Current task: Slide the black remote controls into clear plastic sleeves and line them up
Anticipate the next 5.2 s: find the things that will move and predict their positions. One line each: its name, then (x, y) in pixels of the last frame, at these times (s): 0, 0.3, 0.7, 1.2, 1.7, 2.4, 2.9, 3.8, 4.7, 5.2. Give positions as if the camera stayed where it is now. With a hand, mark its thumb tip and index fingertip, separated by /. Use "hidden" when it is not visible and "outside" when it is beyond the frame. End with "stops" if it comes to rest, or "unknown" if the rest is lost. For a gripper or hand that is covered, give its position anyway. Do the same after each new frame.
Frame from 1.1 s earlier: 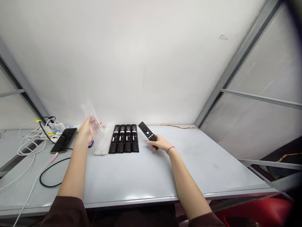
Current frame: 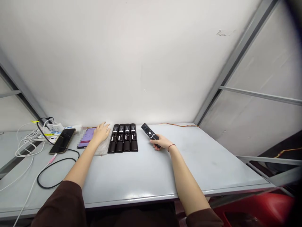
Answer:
black remote control: (151, 134) (151, 134) (143, 134) (129, 137) (131, 133) (134, 130) (136, 127) (149, 149) (140, 132) (140, 134)
black battery cover: hidden hidden hidden hidden (134, 141) (137, 142) (152, 138) (154, 138) (149, 142) (145, 148)
left hand: (110, 130)/(110, 126) (112, 133)/(113, 132) (122, 126)/(123, 123) (121, 127)/(126, 126) (128, 130)/(135, 131) (136, 133)/(135, 129) (138, 128)/(137, 125) (152, 163)/(150, 162) (143, 139)/(142, 139) (133, 137)/(134, 136)
right hand: (149, 142)/(152, 140) (149, 142)/(152, 140) (143, 136)/(144, 139) (134, 138)/(129, 144) (130, 142)/(134, 139) (134, 135)/(133, 136) (149, 135)/(148, 135) (153, 135)/(156, 133) (147, 146)/(147, 140) (145, 154)/(142, 144)

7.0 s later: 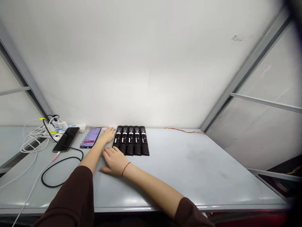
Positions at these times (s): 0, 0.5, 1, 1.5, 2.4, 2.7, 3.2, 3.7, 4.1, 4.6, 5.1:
black remote control: (143, 137) (143, 137) (143, 137) (143, 137) (143, 137) (143, 137) (145, 139) (149, 142) (149, 132) (126, 135) (127, 137)
black battery cover: (145, 150) (145, 150) (145, 150) (145, 150) (145, 150) (145, 150) (146, 152) (153, 159) (154, 155) (128, 145) (128, 148)
left hand: (115, 131)/(115, 129) (119, 125)/(119, 121) (135, 164)/(134, 163) (134, 163)/(132, 166) (135, 162)/(132, 166) (136, 162)/(131, 166) (141, 146)/(140, 149) (152, 145)/(148, 139) (152, 138)/(151, 132) (122, 132)/(132, 133) (124, 134)/(133, 134)
right hand: (98, 172)/(103, 157) (102, 172)/(102, 160) (139, 167)/(141, 169) (139, 166)/(141, 170) (139, 165)/(141, 169) (144, 155)/(142, 149) (146, 158)/(146, 149) (155, 165)/(150, 155) (157, 159)/(152, 154) (130, 153)/(127, 143) (130, 156)/(128, 143)

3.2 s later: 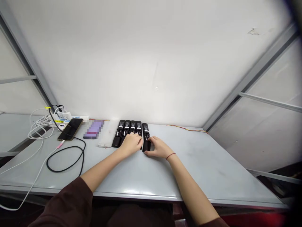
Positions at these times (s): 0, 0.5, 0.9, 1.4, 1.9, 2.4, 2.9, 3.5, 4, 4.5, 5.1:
black remote control: (146, 134) (150, 137) (151, 127) (128, 128) (129, 130) (132, 132) (128, 131) (137, 130) (141, 131) (137, 137) (137, 136)
black battery cover: (147, 146) (153, 152) (155, 149) (130, 137) (130, 140) (131, 142) (136, 138) hidden hidden hidden hidden
left hand: (142, 139)/(141, 143) (153, 139)/(149, 134) (154, 133)/(153, 127) (125, 125)/(134, 127) (126, 127)/(135, 128) (129, 129)/(135, 129) (125, 126)/(125, 125) (130, 130)/(127, 124) (136, 134)/(133, 124) (131, 130)/(134, 129) (108, 130)/(107, 130)
right hand: (146, 152)/(147, 143) (154, 158)/(150, 149) (158, 153)/(153, 148) (132, 145)/(130, 136) (131, 148)/(130, 136) (132, 150)/(131, 132) (133, 141)/(131, 131) (149, 129)/(145, 127) (151, 130)/(150, 130) (131, 147)/(133, 141) (132, 146)/(136, 141)

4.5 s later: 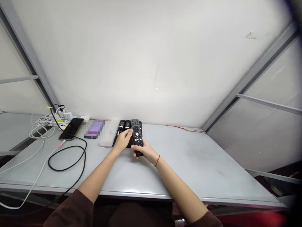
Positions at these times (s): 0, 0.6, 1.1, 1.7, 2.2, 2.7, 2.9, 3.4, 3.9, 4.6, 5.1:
black remote control: (137, 137) (138, 136) (129, 144) (128, 145) (127, 143) (132, 138) (124, 140) (124, 135) (124, 136) (124, 135) (125, 131)
clear plastic sleeve: (109, 133) (110, 132) (106, 127) (108, 123) (117, 123) (128, 131) (119, 135) (123, 135) (124, 141) (124, 139) (126, 136)
left hand: (132, 130)/(134, 129) (109, 130)/(107, 130) (104, 121)/(104, 120) (108, 122)/(108, 122) (114, 124)/(119, 121) (123, 128)/(130, 129) (112, 126)/(122, 125) (118, 126)/(127, 127) (119, 127)/(127, 126) (123, 128)/(125, 125) (125, 127)/(125, 120)
right hand: (132, 147)/(134, 141) (133, 145)/(136, 140) (128, 155)/(129, 148) (127, 157)/(127, 150) (127, 147)/(128, 147) (135, 136)/(135, 139) (129, 146)/(128, 140) (128, 149)/(128, 134) (126, 151)/(124, 145) (131, 147)/(126, 145) unknown

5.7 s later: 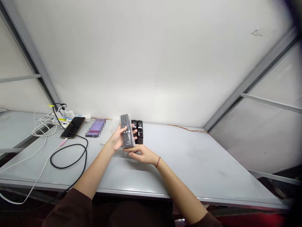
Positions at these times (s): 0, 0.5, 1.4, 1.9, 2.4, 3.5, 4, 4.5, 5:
black remote control: (127, 131) (130, 133) (161, 126) (174, 134) (170, 132) (166, 129) (168, 131) stops
clear plastic sleeve: (127, 133) (130, 134) (161, 126) (174, 134) (170, 132) (166, 129) (168, 131) stops
black remote control: (140, 131) (140, 131) (140, 131) (140, 131) (140, 131) (140, 131) (141, 132) (148, 132) (135, 128)
black battery cover: (140, 141) (140, 141) (140, 141) (140, 141) (140, 141) (140, 141) (143, 144) (149, 146) (140, 135)
left hand: (129, 127)/(129, 120) (132, 130)/(132, 124) (134, 130)/(130, 123) (137, 133)/(136, 128) (138, 134)/(136, 128) (134, 132)/(135, 128) (142, 131)/(139, 134) (150, 135)/(148, 130) (131, 124)/(140, 127)
right hand: (130, 154)/(123, 152) (129, 154)/(128, 155) (159, 131)/(163, 130) (174, 135)/(178, 137) (172, 134)/(174, 134) (159, 133)/(162, 131) (138, 151)/(142, 142) (143, 154)/(145, 150) (136, 144)/(137, 132)

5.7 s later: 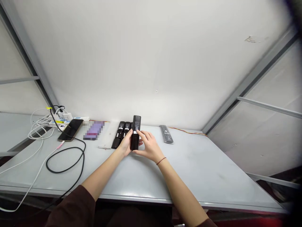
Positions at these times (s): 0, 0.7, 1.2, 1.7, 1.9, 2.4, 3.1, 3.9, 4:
black remote control: (136, 132) (132, 130) (131, 133) (140, 132) (143, 133) (143, 136) (138, 136) (142, 139) (141, 139)
left hand: (133, 129)/(140, 131) (129, 128)/(133, 128) (126, 126)/(124, 126) (138, 133)/(136, 129) (143, 137)/(138, 127) (146, 142)/(142, 128) (136, 132)/(137, 130) (109, 130)/(109, 130) (109, 126)/(110, 126)
right hand: (134, 150)/(136, 131) (134, 150)/(135, 131) (140, 139)/(139, 130) (153, 130)/(148, 131) (153, 131)/(149, 131) (154, 132)/(151, 130) (136, 144)/(137, 138) (136, 142)/(140, 141) (136, 143)/(139, 141)

